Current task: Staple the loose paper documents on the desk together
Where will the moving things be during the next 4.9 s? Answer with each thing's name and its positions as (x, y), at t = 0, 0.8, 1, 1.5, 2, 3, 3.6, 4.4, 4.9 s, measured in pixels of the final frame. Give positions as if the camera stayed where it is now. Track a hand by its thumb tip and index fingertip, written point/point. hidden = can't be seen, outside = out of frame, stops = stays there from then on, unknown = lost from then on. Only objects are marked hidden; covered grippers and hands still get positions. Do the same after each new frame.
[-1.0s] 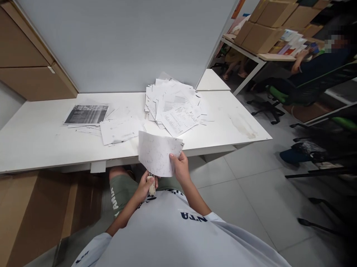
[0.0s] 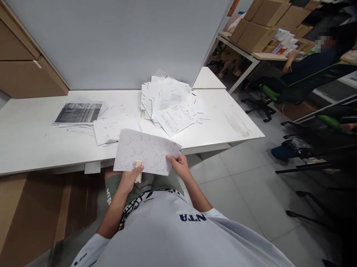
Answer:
small cream stapler: (138, 171) (134, 171) (129, 175) (120, 195) (119, 194) (114, 201) (113, 202) stops
white sheets with handwriting: (147, 153) (151, 150) (181, 105) (175, 102) stops
sheet with dark printed photo: (78, 113) (78, 113) (78, 113) (78, 113) (78, 113) (78, 113) (78, 113) (78, 113) (78, 121)
white sheet with faint marks: (114, 129) (114, 129) (114, 129) (114, 129) (114, 129) (114, 129) (113, 140) (106, 163) (106, 163)
left hand: (143, 165)/(137, 160) (139, 164)/(134, 160) (135, 169)/(130, 165) (123, 186)/(120, 187) (121, 184)/(119, 185) (113, 192)/(115, 192) stops
right hand: (167, 156)/(166, 154) (171, 154)/(171, 154) (194, 119)/(192, 119) (193, 109)/(196, 102) (176, 155)/(175, 144) (120, 144)/(119, 143) (125, 149)/(128, 139) (101, 130)/(100, 121) (98, 129)/(94, 123)

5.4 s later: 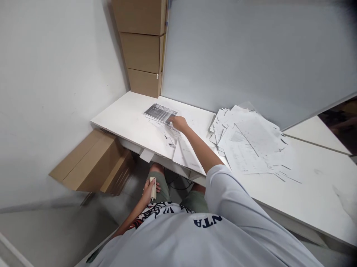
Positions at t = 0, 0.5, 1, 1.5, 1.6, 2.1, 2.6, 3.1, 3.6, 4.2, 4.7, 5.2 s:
small cream stapler: (153, 188) (152, 188) (152, 189) (152, 190) (152, 189) (152, 189) (152, 188) (155, 186) (154, 185) (181, 177) (179, 176) (184, 156)
sheet with dark printed photo: (161, 113) (161, 113) (160, 112) (160, 113) (160, 113) (160, 113) (167, 129) (169, 131) (193, 137) (210, 172) (208, 179) (226, 157)
left hand: (155, 178)/(156, 179) (153, 179)/(154, 180) (154, 181)/(155, 182) (154, 180)/(155, 181) (154, 180)/(155, 181) (154, 179)/(155, 181) (155, 177)/(154, 179) (157, 176)/(157, 177) (157, 175)/(156, 177) (183, 166)/(181, 166) (188, 174)/(180, 169) (193, 157)/(187, 150)
right hand: (173, 121)/(169, 121) (168, 124)/(168, 122) (167, 123)/(168, 121) (166, 124)/(167, 121) (166, 124)/(166, 121) (166, 122)/(167, 121) (181, 138)/(176, 135) (183, 140)/(180, 141) (213, 154)/(207, 149) (236, 192)/(227, 189) (233, 194)/(230, 191) (251, 166)/(259, 159)

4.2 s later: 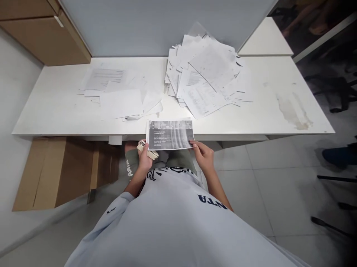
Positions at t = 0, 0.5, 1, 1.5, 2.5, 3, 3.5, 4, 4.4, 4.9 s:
small cream stapler: (148, 152) (145, 152) (137, 134) (149, 127) (168, 152) (160, 156) (158, 158) (157, 156) (152, 148) (140, 141)
sheet with dark printed photo: (171, 135) (173, 142) (177, 115) (175, 113) (172, 121) (169, 135) (166, 136) (168, 131) (173, 129) (166, 126)
left hand: (144, 142)/(146, 142) (152, 147)/(145, 145) (147, 130)/(138, 125) (155, 127)/(150, 119) (174, 142)/(171, 140) (167, 149)/(161, 144) (163, 150)/(159, 145) (164, 151)/(160, 147) (158, 146)/(157, 141) (146, 137)/(140, 134)
right hand: (195, 144)/(189, 143) (196, 144)/(195, 142) (199, 116)/(206, 105) (187, 118)/(193, 108) (178, 128)/(180, 120) (190, 132)/(189, 126) (190, 133)/(190, 125) (190, 131)/(188, 126) (187, 121)/(184, 116) (189, 120)/(188, 119)

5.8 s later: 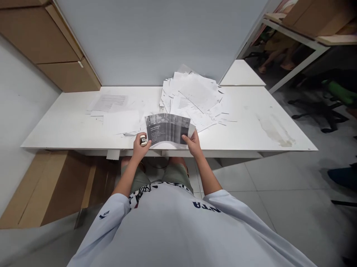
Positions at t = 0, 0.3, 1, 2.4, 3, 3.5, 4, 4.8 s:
small cream stapler: (143, 140) (143, 139) (139, 143) (152, 144) (130, 167) (124, 180) (121, 184) (125, 178)
sheet with dark printed photo: (167, 129) (169, 131) (175, 129) (164, 128) (183, 111) (193, 101) stops
blank white sheets: (121, 122) (121, 122) (121, 122) (121, 122) (121, 122) (121, 122) (125, 124) (158, 127)
left hand: (150, 141)/(146, 137) (150, 139)/(145, 134) (146, 140)/(138, 136) (158, 143)/(154, 145) (135, 165)/(131, 159) (126, 176)/(123, 177) (121, 178)/(119, 179) (127, 173)/(126, 175)
right hand: (183, 135)/(186, 126) (185, 136)/(187, 132) (190, 135)/(190, 136) (182, 137)/(182, 137) unknown

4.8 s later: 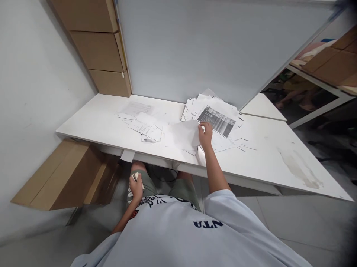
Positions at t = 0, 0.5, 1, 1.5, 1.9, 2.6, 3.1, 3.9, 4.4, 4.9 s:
small cream stapler: (136, 179) (148, 177) (160, 143) (161, 145) (159, 138) (166, 143) (166, 148) (164, 138) (165, 139) (160, 155)
blank white sheets: (184, 136) (185, 138) (174, 145) (179, 141) (176, 144) (184, 143) (182, 144) (187, 127) (177, 124) (170, 135)
left hand: (139, 174)/(137, 177) (153, 174)/(148, 166) (166, 143)/(160, 143) (167, 138)/(164, 140) (165, 138)/(161, 138) (173, 134)/(171, 135) (170, 135)/(170, 137) (170, 130)/(165, 128) (171, 133)/(165, 130) (166, 147)/(156, 139)
right hand: (201, 126)/(200, 126) (207, 135)/(206, 134) (184, 147)/(185, 141) (187, 145)/(191, 139) (188, 145)/(189, 140) (188, 144)/(187, 140) (182, 144)/(184, 139) (199, 135)/(202, 129) (182, 140)/(186, 130) (185, 146)/(181, 141)

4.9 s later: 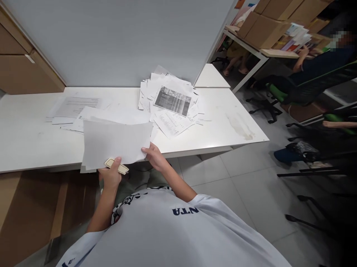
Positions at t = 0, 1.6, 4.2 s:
small cream stapler: (117, 166) hidden (127, 188)
blank white sheets: (116, 143) (113, 167) (181, 94)
right hand: (143, 146)/(139, 140) (147, 167)/(142, 162) (192, 99)/(193, 92)

